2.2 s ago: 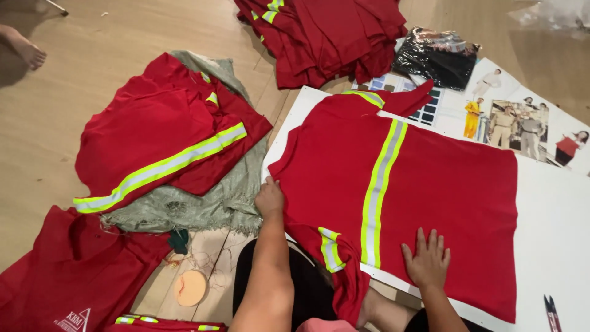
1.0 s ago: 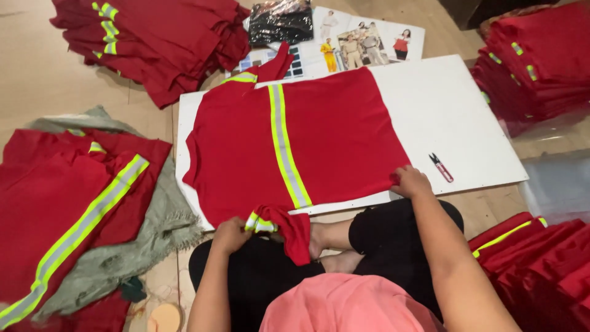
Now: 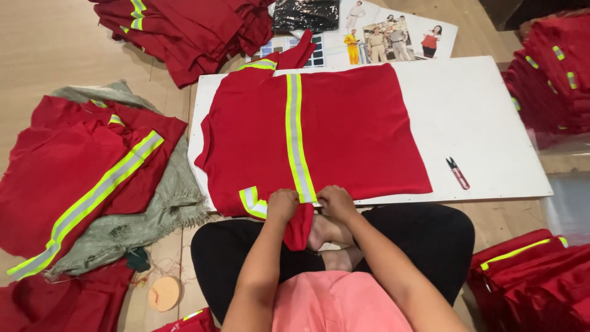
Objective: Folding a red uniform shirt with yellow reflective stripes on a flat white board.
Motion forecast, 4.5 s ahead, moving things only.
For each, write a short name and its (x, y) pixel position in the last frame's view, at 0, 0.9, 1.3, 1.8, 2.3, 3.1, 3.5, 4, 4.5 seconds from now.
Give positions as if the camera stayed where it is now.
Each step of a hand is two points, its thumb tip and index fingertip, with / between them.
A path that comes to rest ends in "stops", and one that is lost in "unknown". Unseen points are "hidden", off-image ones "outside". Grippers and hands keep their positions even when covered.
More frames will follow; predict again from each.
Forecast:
left hand: (295, 202)/(296, 200) (291, 193)/(297, 190) (300, 198)/(303, 194) (302, 196)/(300, 200) (303, 197)/(300, 198) (292, 211)/(284, 199) (261, 209)/(264, 214) (258, 211)/(256, 211) (315, 199)/(307, 175)
right hand: (320, 201)/(318, 198) (308, 199)/(309, 196) (308, 196)/(309, 193) (307, 196)/(310, 195) (312, 198)/(315, 197) (322, 211)/(318, 204) (322, 210)/(320, 204) (322, 206)/(321, 204) (331, 189)/(332, 183)

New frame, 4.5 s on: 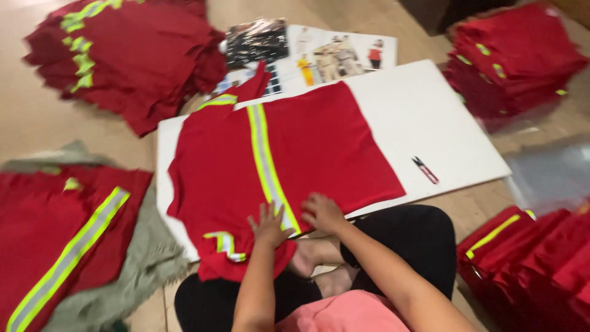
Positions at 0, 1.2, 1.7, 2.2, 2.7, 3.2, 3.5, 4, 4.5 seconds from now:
red uniform shirt with yellow reflective stripes: (277, 161) (275, 152) (275, 149) (275, 168) (277, 168) (271, 167) (269, 158) (269, 152) (270, 153)
left hand: (292, 230)/(280, 207) (321, 209)/(300, 181) (321, 210)/(299, 183) (307, 222)/(279, 207) (246, 269)/(218, 243) (206, 280)/(207, 263) (176, 196)/(171, 177) (190, 228)/(186, 229) (177, 209)/(177, 216)
right hand: (306, 217)/(307, 210) (331, 141)/(339, 127) (339, 184)/(334, 160) (372, 214)/(366, 183) (391, 198)/(382, 189) (395, 187)/(386, 184) (390, 163)/(385, 162) (375, 152)/(378, 160) (375, 141)/(379, 147)

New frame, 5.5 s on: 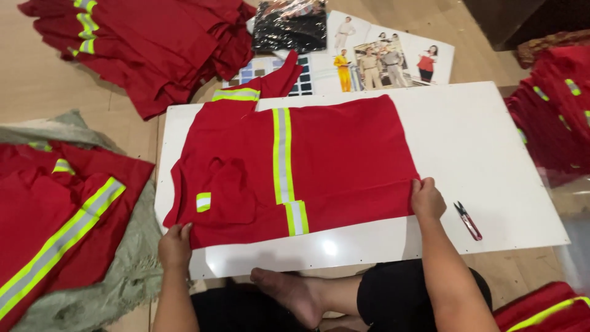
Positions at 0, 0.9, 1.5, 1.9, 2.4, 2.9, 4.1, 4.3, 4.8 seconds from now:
red uniform shirt with yellow reflective stripes: (295, 168) (299, 174) (289, 176) (282, 174) (285, 177) (284, 178) (295, 178) (291, 176) (303, 180)
left hand: (188, 227)/(182, 231) (191, 238)/(189, 235) (200, 235)/(195, 232) (194, 235)/(191, 237) (193, 238)/(190, 239) (190, 239)/(188, 236) (218, 245)/(211, 235) (246, 232)/(242, 217) (280, 236)/(268, 208)
right hand: (418, 179)/(419, 188) (388, 183)/(394, 181) (259, 151)/(260, 154) (341, 68)/(338, 60) (367, 71)/(344, 83) (350, 80)/(337, 77) (402, 189)/(407, 196) (379, 192)/(392, 196) (396, 196)/(407, 194)

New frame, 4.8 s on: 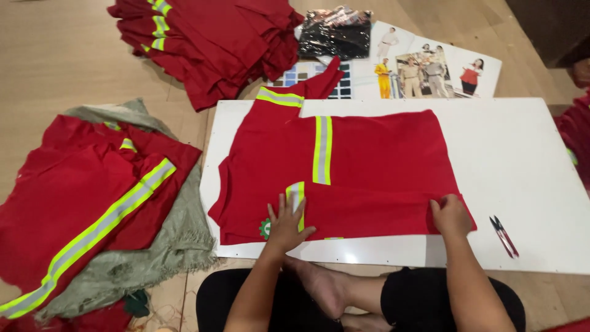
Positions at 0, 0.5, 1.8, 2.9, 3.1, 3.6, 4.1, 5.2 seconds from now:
red uniform shirt with yellow reflective stripes: (336, 177) (336, 173) (334, 171) (339, 170) (332, 171) (338, 167) (332, 171) (338, 193)
left hand: (311, 226)/(301, 199) (243, 228)/(238, 231) (232, 218)/(243, 216) (258, 214)/(260, 217) (254, 219)/(260, 219) (251, 206)/(257, 207) (214, 232)/(213, 227) (327, 224)/(314, 200)
right hand: (429, 201)/(442, 201) (310, 172)/(312, 173) (294, 170)/(301, 172) (439, 185)/(444, 191) (446, 188)/(443, 191) (437, 196)/(449, 193) (403, 197)/(421, 181) (409, 225)/(426, 205)

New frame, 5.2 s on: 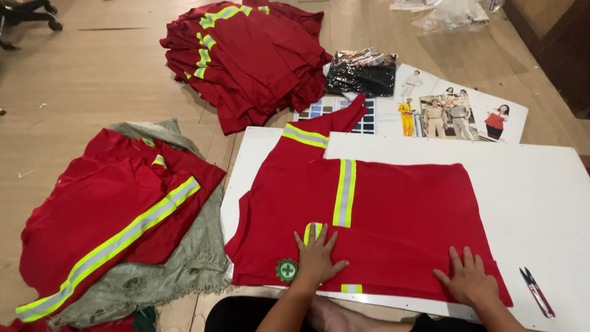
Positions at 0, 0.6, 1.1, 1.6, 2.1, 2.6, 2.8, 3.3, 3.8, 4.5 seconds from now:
red uniform shirt with yellow reflective stripes: (360, 226) (363, 229) (361, 223) (357, 227) (356, 226) (361, 222) (364, 219) (362, 224) (357, 233) (354, 240)
left hand: (348, 259)/(334, 231) (358, 207)/(348, 184) (364, 199)/(364, 184) (370, 197)/(358, 168) (371, 196)/(359, 168) (361, 188)/(351, 167) (311, 178)/(302, 158) (271, 154)/(268, 154) (252, 197)/(250, 195) (248, 188)/(245, 197)
right hand: (435, 268)/(454, 247) (366, 214)/(368, 196) (363, 213)/(367, 194) (447, 169)/(454, 163) (468, 159)/(476, 165) (432, 166)/(444, 152) (423, 176)/(436, 159) (429, 168)/(428, 162) (447, 193)/(448, 193) (439, 222)/(443, 218)

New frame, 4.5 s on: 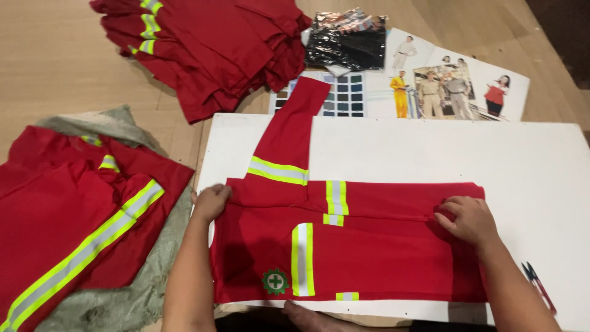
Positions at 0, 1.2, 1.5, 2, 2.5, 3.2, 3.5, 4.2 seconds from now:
red uniform shirt with yellow reflective stripes: (348, 240) (346, 227) (345, 225) (340, 222) (347, 228) (355, 226) (354, 231) (350, 235)
left hand: (228, 188)/(226, 198) (244, 205)/(233, 184) (246, 204)/(229, 180) (245, 206)/(226, 180) (235, 199)/(245, 196) (251, 180)/(250, 170) (277, 188)/(260, 172) (253, 184)/(231, 174)
right hand: (439, 214)/(442, 209) (318, 208)/(320, 202) (301, 170)/(308, 167) (279, 160)/(285, 153) (327, 245)/(326, 242) (305, 200)/(313, 179) (323, 190)/(340, 171) (450, 175)/(478, 173)

